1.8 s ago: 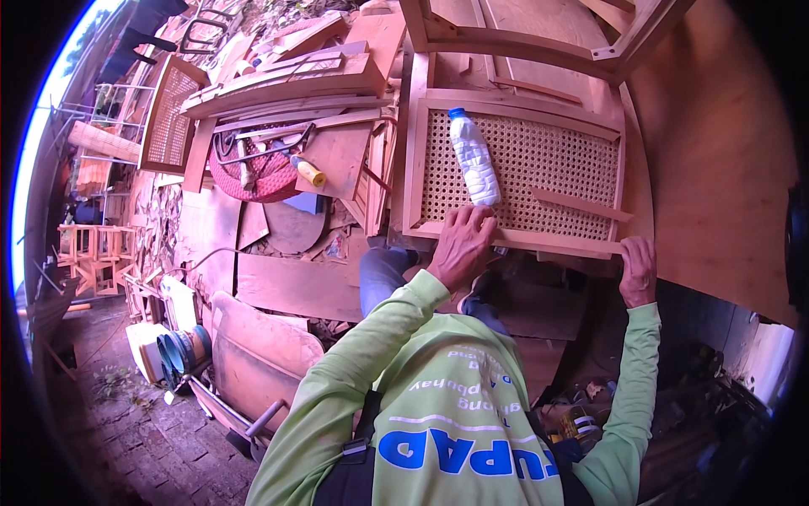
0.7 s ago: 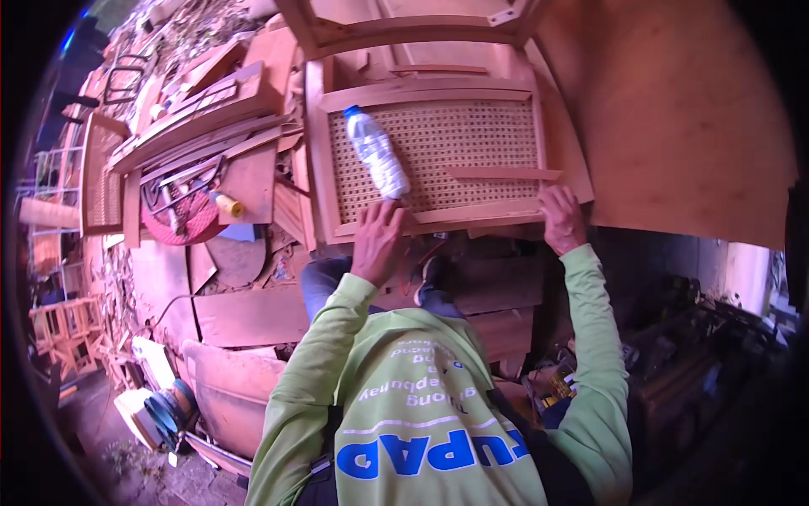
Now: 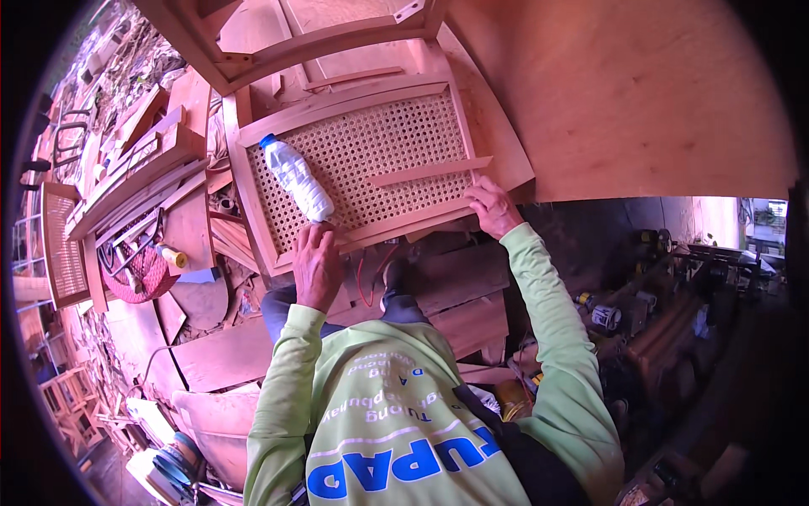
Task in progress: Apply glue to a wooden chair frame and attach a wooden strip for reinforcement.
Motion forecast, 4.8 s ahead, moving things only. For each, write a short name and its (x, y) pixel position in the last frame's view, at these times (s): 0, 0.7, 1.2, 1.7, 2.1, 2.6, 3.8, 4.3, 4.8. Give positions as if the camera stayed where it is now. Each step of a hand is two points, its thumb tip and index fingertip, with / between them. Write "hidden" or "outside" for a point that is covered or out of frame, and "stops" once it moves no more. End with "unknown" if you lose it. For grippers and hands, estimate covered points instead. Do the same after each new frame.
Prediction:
left hand: (334, 249)/(334, 234) (333, 257)/(336, 237) (324, 260)/(334, 241) (340, 270)/(333, 242) (328, 270)/(320, 243) (269, 234)/(254, 227) (266, 249)/(250, 238) (428, 251)/(431, 213) (417, 247)/(429, 216)
right hand: (474, 204)/(469, 195) (466, 207)/(465, 198) (431, 229)/(437, 212) (448, 222)/(448, 207) (443, 221)/(445, 208) (346, 257)/(337, 245) (294, 262)/(293, 254) (315, 271)/(314, 237) (304, 262)/(305, 236)

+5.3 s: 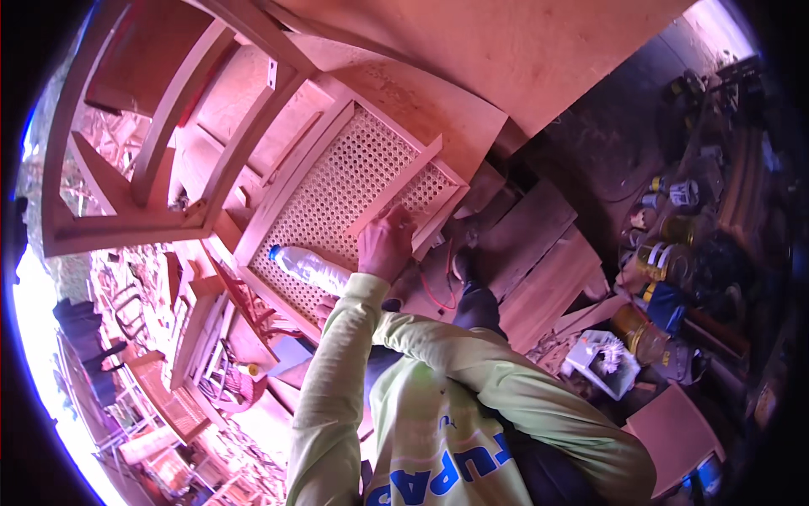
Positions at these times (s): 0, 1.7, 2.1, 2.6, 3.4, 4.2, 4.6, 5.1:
long thin wooden strip: (396, 259) (397, 244) (401, 241) (402, 239) (404, 243) (384, 264) (384, 262) (374, 277)
left hand: (408, 225)/(406, 218) (430, 196)/(417, 197) (433, 197)/(424, 195) (432, 196)/(422, 194) (393, 191)/(381, 179) (322, 305)/(310, 312) (321, 307)/(313, 314) (308, 329)/(309, 324)
right hand: (339, 328)/(331, 310) (317, 315)/(297, 315) (320, 326)/(301, 319) (332, 325)/(314, 310) (344, 331)/(329, 317) (352, 323)/(338, 313) (353, 322)/(336, 313) (339, 314)/(326, 309)

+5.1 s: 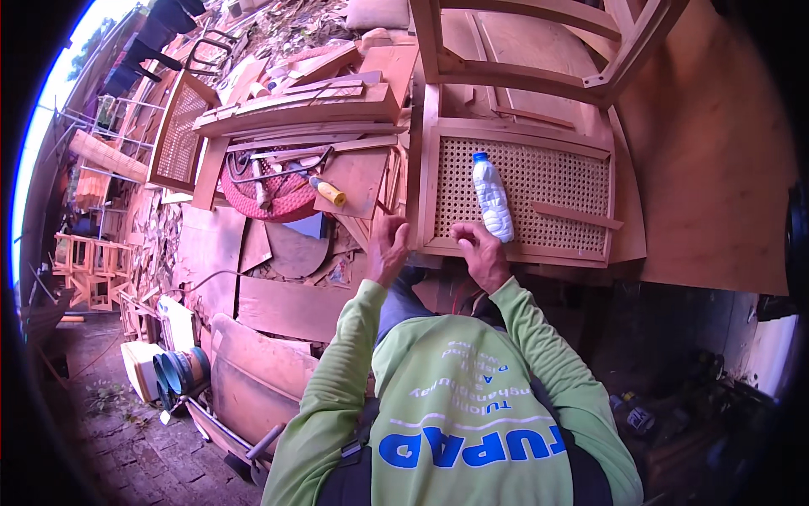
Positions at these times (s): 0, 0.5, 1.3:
left hand: (411, 225)/(410, 222) (417, 253)/(424, 247) (409, 263)/(411, 264)
right hand: (461, 244)/(457, 230) (469, 250)/(458, 239) (501, 290)/(500, 273)

